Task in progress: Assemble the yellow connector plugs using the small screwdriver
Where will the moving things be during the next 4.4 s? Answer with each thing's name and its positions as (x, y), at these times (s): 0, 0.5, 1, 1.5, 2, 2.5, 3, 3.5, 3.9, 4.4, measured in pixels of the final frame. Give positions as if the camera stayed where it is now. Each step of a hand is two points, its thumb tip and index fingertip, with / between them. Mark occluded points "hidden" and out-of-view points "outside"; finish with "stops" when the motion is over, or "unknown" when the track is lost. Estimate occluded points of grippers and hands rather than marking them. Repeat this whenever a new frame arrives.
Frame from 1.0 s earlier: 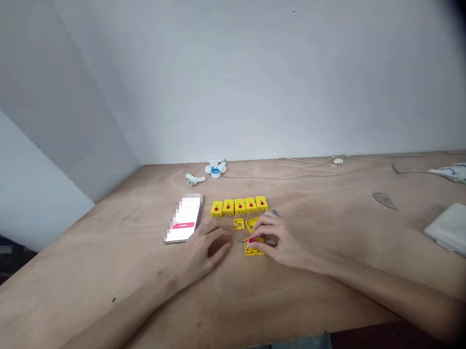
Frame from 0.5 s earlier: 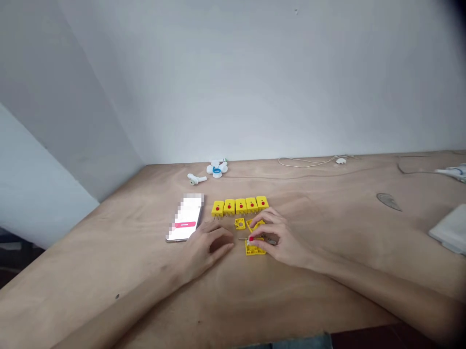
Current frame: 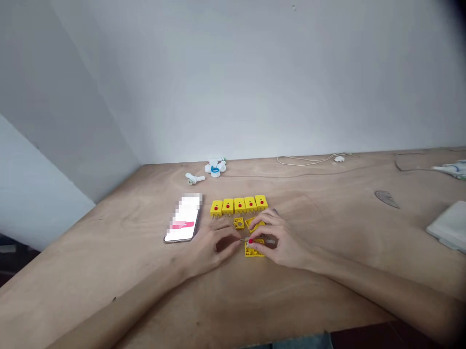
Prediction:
right hand: (250, 246)/(252, 244) (250, 250)/(254, 249) (252, 248)/(250, 248) (253, 249)/(252, 248) (255, 247)/(255, 249) (261, 249)/(259, 252) (260, 247)/(258, 251) (260, 250)/(256, 252) (263, 229)/(258, 233) (243, 224)/(241, 222)

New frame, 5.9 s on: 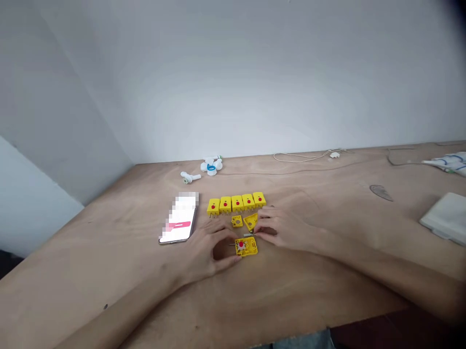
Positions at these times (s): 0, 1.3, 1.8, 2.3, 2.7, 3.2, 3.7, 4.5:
small metal contact pin: (248, 235) (239, 230) (239, 242) (237, 248) (237, 250) hidden hidden (237, 250)
left hand: (238, 257)/(243, 239) (231, 231)/(231, 238) (234, 242)/(238, 245) (235, 247)/(238, 251) (234, 247)/(236, 255) (235, 249)/(236, 262) (235, 253)/(235, 262) (227, 235)/(234, 234)
right hand: (257, 233)/(255, 236) (247, 233)/(245, 233) (253, 244)/(248, 245) (255, 250)/(247, 251) (255, 255)/(248, 255) (253, 255)/(245, 254) (252, 255)/(247, 254) (262, 243)/(257, 243)

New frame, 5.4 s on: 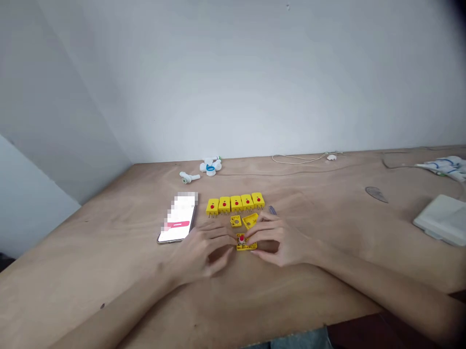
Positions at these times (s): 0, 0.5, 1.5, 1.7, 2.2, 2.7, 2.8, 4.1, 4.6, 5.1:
small square yellow cover with hole: (236, 221) (236, 221) (236, 221) (235, 222) (234, 225) (232, 227) (233, 227) (232, 228) (231, 232) (240, 232)
left hand: (231, 251)/(243, 249) (230, 253)/(243, 252) (227, 229)/(235, 228) (228, 225)/(234, 229) (226, 226)/(237, 218) (223, 227)/(231, 231) (224, 228)/(231, 231) (230, 229)/(229, 233) (231, 233)/(234, 232) (244, 232)/(238, 233)
right hand: (255, 252)/(247, 249) (256, 251)/(246, 250) (258, 247)/(255, 247) (257, 246)/(255, 245) (257, 245)/(254, 245) (258, 243)/(254, 245) (258, 243)/(253, 245) (258, 237)/(256, 241) (258, 236)/(256, 241) (255, 237)/(251, 235)

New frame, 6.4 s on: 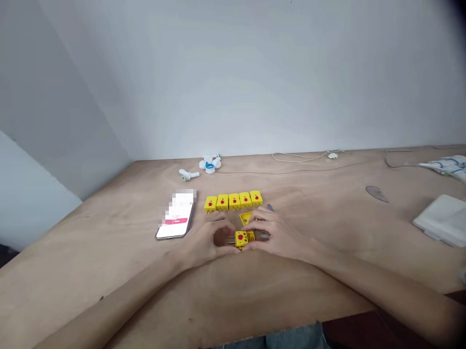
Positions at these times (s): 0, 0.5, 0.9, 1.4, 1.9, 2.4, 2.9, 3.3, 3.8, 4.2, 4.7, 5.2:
yellow plug base housing: (245, 240) (246, 239) (246, 238) (247, 233) (244, 229) (241, 230) (236, 235) (236, 237) (237, 239) (242, 240) stops
red push-button switch: (240, 238) (242, 237) (243, 237) (248, 236) (245, 236) (241, 232) (231, 230) (230, 233) (232, 236) (236, 237) stops
small square yellow cover with hole: (241, 238) (242, 238) (242, 237) (248, 234) (245, 234) (243, 234) (232, 232) (232, 235) (233, 236) (238, 238) stops
small metal contact pin: hidden hidden hidden hidden hidden hidden hidden (223, 236) (225, 239) (226, 240) (228, 243) (230, 244)
left hand: (240, 252)/(234, 238) (239, 249)/(237, 237) (238, 248)/(237, 236) (240, 239)/(242, 229) (238, 235)/(238, 235) (240, 230)/(236, 236) (232, 230)/(222, 239) (226, 236)/(227, 232) (235, 243)/(236, 235) (239, 245)/(240, 235) (239, 247)/(239, 235) (240, 249)/(241, 237)
right hand: (246, 247)/(243, 233) (247, 245)/(242, 233) (248, 247)/(244, 234) (245, 244)/(248, 229) (246, 237)/(247, 230) (250, 226)/(245, 217) (265, 212)/(256, 215) (261, 228)/(254, 228) (267, 211)/(261, 215) (262, 224)/(257, 224) (268, 222)/(264, 223) (258, 229)/(248, 231)

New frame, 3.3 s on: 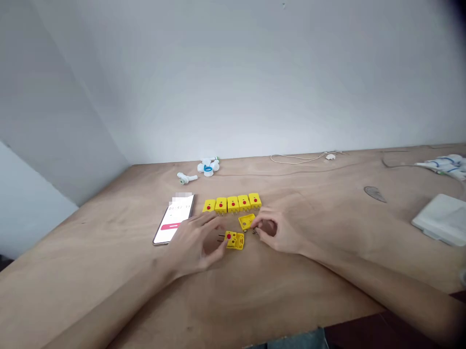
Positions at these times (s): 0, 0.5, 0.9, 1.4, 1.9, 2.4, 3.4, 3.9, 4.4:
yellow plug base housing: (234, 240) (236, 243) (241, 244) (241, 244) (243, 245) stops
red push-button switch: (229, 237) (231, 240) (235, 241) (236, 240) (238, 243) stops
small square yellow cover with hole: (231, 238) (231, 240) (236, 242) (237, 242) (239, 244) (239, 240) (233, 234) stops
small metal contact pin: (221, 240) (224, 243) (225, 244) (227, 247) (228, 248) (229, 250) (231, 253) hidden hidden
left hand: (225, 240)/(226, 236) (233, 247)/(235, 239) (238, 249)/(239, 239) (238, 251)/(238, 239) (239, 253)/(240, 241) (241, 249)/(243, 241) (239, 261)/(239, 241) (232, 254)/(237, 258) (233, 252)/(236, 259)
right hand: (260, 231)/(253, 231) (266, 214)/(260, 217) (261, 227)/(256, 227) (267, 225)/(263, 226) (257, 232)/(247, 235) (246, 254)/(249, 248) (251, 236)/(251, 238) (246, 249)/(247, 250) (242, 247)/(245, 249)

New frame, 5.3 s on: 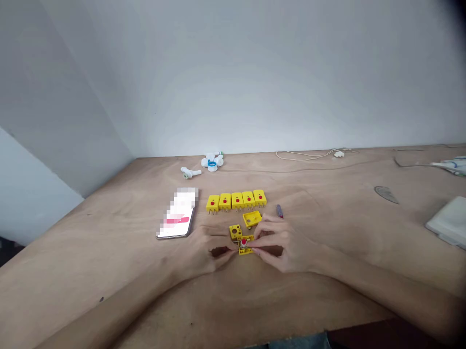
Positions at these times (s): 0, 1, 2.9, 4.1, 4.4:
left hand: (236, 248)/(239, 257) (236, 242)/(243, 244) (237, 241)/(242, 246) (238, 245)/(246, 250) (238, 245)/(244, 250)
right hand: (255, 250)/(247, 250) (258, 233)/(251, 234) (265, 233)/(261, 234) (251, 237)/(253, 241) (254, 242)/(248, 245)

